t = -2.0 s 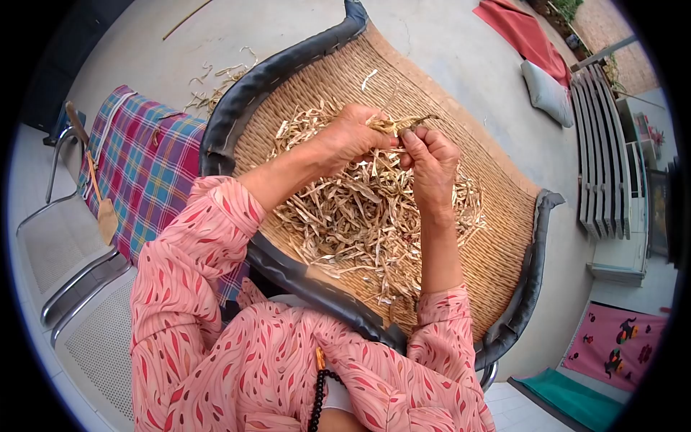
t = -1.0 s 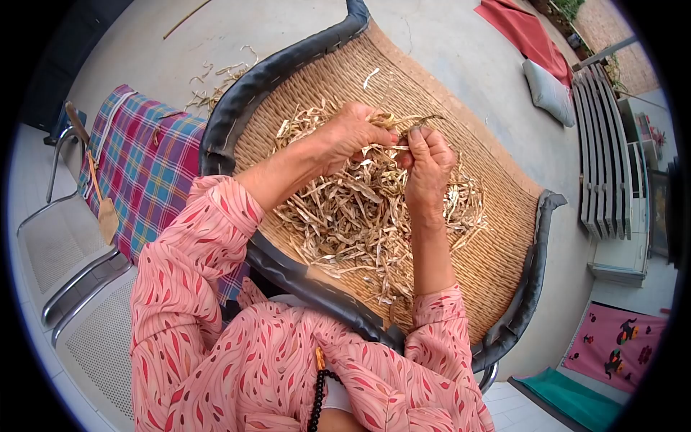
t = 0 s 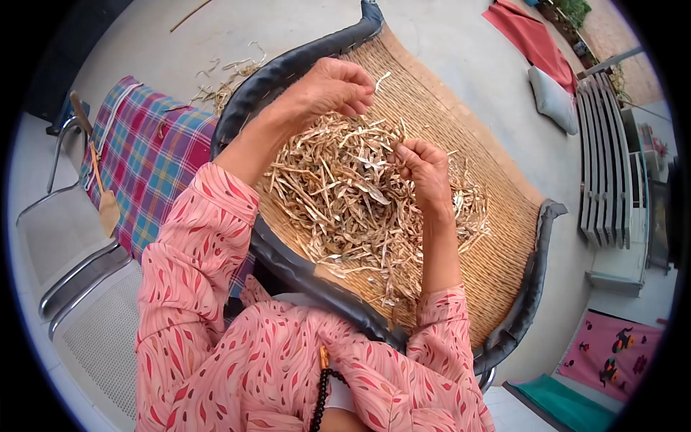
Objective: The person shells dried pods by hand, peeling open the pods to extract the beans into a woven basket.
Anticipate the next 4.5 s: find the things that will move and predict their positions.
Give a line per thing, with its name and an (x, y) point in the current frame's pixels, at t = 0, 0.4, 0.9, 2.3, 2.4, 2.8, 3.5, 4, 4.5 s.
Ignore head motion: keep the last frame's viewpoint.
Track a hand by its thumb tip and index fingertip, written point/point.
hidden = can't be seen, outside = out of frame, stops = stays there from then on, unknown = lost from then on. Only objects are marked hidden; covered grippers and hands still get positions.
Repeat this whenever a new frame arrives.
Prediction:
small brown dried pod: (397, 146) (395, 144) (379, 107) (361, 107) (362, 108) (353, 101) (381, 98) (385, 99) (379, 97)
long pale dried pod: hidden hidden hidden hidden hidden (332, 200) (377, 183) (385, 179) (376, 176)
left hand: (372, 90)/(373, 92) (399, 140)/(390, 140) (381, 87)/(379, 87) (374, 92)/(383, 98) (372, 93)/(381, 99) (363, 89)/(368, 89) (389, 115)/(388, 111) (388, 119)/(395, 110) (387, 112)/(390, 106)
right hand: (398, 145)/(395, 148) (394, 146)/(390, 147) (386, 138)/(382, 145) (320, 189)/(330, 167) (312, 188)/(319, 164) (322, 168)/(327, 167) (384, 141)/(380, 145) (392, 138)/(387, 143) (385, 146)/(383, 142)

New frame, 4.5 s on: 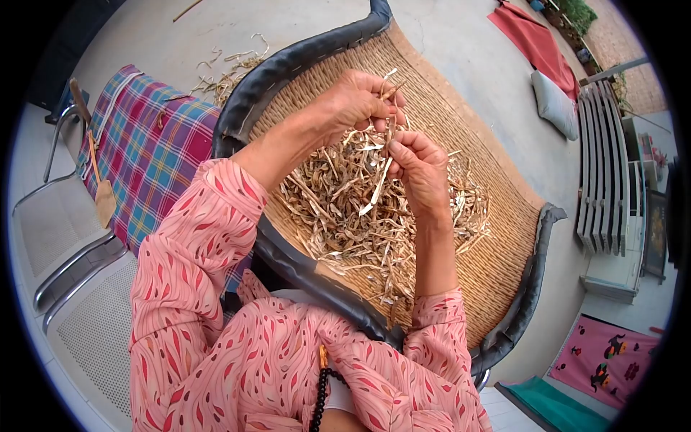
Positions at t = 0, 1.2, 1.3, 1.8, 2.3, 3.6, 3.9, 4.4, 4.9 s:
long pale dried pod: (383, 173) (366, 109) (365, 103) (378, 85) (363, 76) hidden hidden hidden hidden
twisted brown dried pod: hidden hidden (327, 191) (401, 135) (367, 49) hidden hidden hidden hidden
thin brown dried pod: hidden hidden hidden hidden hidden (368, 137) (392, 134) (393, 155) (388, 145)
left hand: (397, 108)/(400, 103) (390, 84)/(388, 92) (383, 84)/(381, 90) (388, 100)/(387, 96) (384, 57)/(379, 63) (363, 64)/(366, 66) (398, 120)/(386, 127) (400, 125)/(392, 132) (396, 128)/(386, 139)
right hand: (394, 143)/(391, 139) (318, 211)/(331, 210) (323, 206)/(333, 205) (403, 150)/(398, 155) (407, 136)/(399, 137) (370, 140)/(367, 146) (395, 137)/(388, 144) (401, 138)/(394, 147) (394, 145)/(390, 152)

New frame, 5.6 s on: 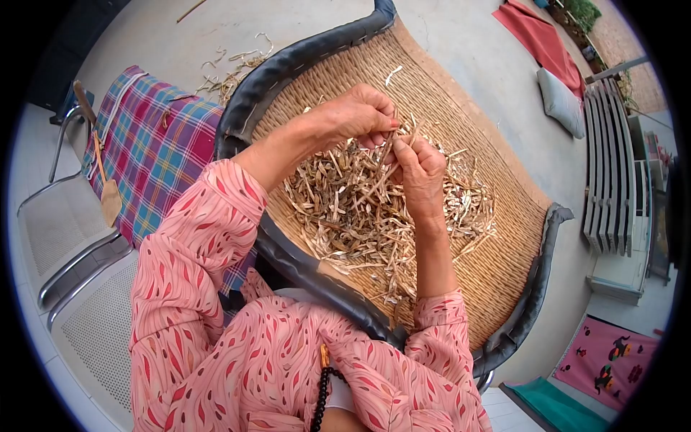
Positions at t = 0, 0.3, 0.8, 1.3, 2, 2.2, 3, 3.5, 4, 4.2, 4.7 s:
thin brown dried pod: (389, 146) (380, 143) (392, 140) (405, 137) (403, 132) (391, 89) (413, 137) (414, 137) (326, 59) (300, 58) hidden
left hand: (398, 123)/(390, 133) (402, 124)/(392, 132) (400, 132)/(394, 141) (399, 130)/(388, 131) (406, 124)/(396, 135) (404, 102)/(391, 113) (406, 163)/(403, 162) (409, 161)/(405, 164) (327, 8)/(324, 16) (277, 14)/(237, 5) (423, 130)/(422, 141)
right hand: (399, 141)/(391, 148) (401, 136)/(395, 135) (393, 141)/(388, 148) (396, 143)/(395, 150) (401, 139)/(396, 139) (411, 151)/(411, 152) (425, 147)/(422, 148) (421, 147)/(420, 146) (382, 166)/(389, 170) (381, 161)/(385, 169) (417, 136)/(405, 140)

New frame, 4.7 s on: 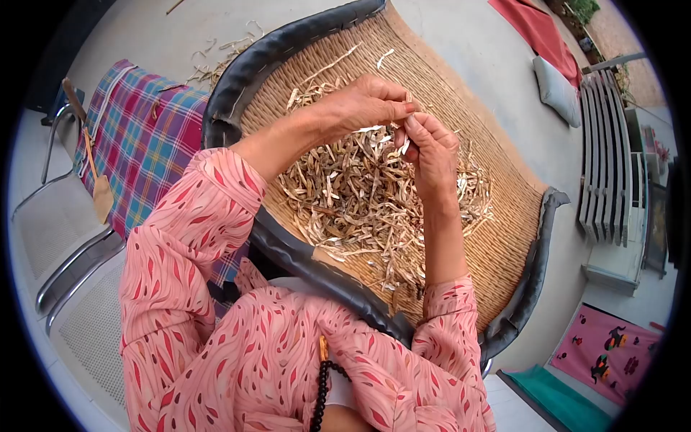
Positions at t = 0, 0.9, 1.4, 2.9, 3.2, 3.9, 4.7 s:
bunch of dark dried pods: (410, 127) (414, 150) (417, 137) (419, 126) (420, 123) (405, 129) (417, 120)
left hand: (419, 108)/(418, 121) (381, 78)/(385, 88) (411, 123)/(408, 117) (415, 133)/(401, 134) (412, 122)/(396, 120) (404, 118)/(397, 120) (411, 123)/(405, 119)
right hand: (412, 115)/(399, 120) (427, 134)/(423, 136) (439, 126)/(433, 125) (418, 128)/(419, 140) (417, 125)/(417, 137) (412, 135)/(411, 146) (411, 128)/(408, 135)

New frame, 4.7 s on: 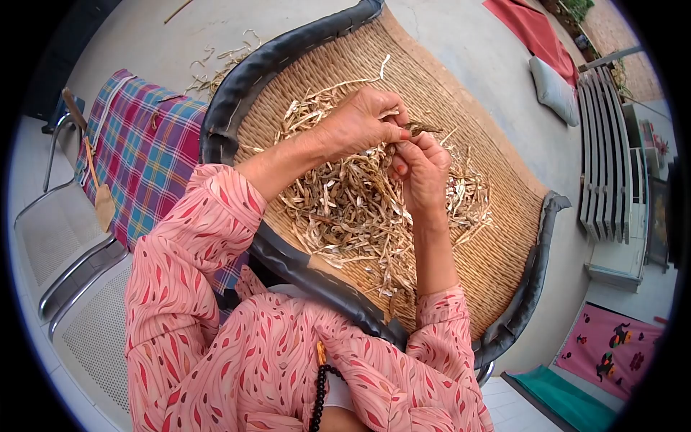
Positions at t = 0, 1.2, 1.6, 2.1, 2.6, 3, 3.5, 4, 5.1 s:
bunch of dark dried pods: (410, 130) (409, 132) (409, 116) (410, 127) (406, 124) (411, 128) (407, 133) (397, 135) hidden
left hand: (404, 132)/(399, 129) (401, 120)/(400, 121) (393, 115)/(391, 117) (411, 135)/(406, 134) (404, 122)/(396, 118) (406, 114)/(407, 109) (402, 131)/(403, 122) (398, 126)/(400, 118) (213, 5)/(218, 20)
right hand: (405, 138)/(401, 144) (426, 140)/(422, 144) (422, 133)/(415, 127) (415, 136)/(412, 141) (420, 135)/(417, 139) (423, 137)/(422, 126) (417, 134)/(416, 124) (405, 141)/(402, 136) (374, 154)/(374, 159)

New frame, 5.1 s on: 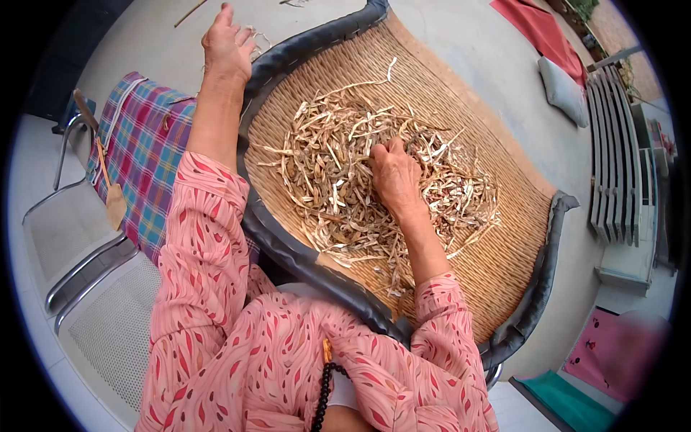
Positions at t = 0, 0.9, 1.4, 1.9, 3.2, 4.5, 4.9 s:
yellow-brown dried pod: hidden (404, 132) (401, 134) (401, 134) (415, 133) (421, 130) (420, 130)
left hand: (221, 10)/(228, 25) (406, 120)/(398, 129) (404, 127)/(401, 130) (394, 134)/(396, 135) (405, 136)/(397, 141) (407, 135)/(404, 141) (401, 143)/(406, 137)
right hand: (382, 154)/(382, 159) (407, 139)/(405, 140) (406, 137)/(405, 140) (404, 144)/(400, 146) (420, 131)/(423, 132) stops

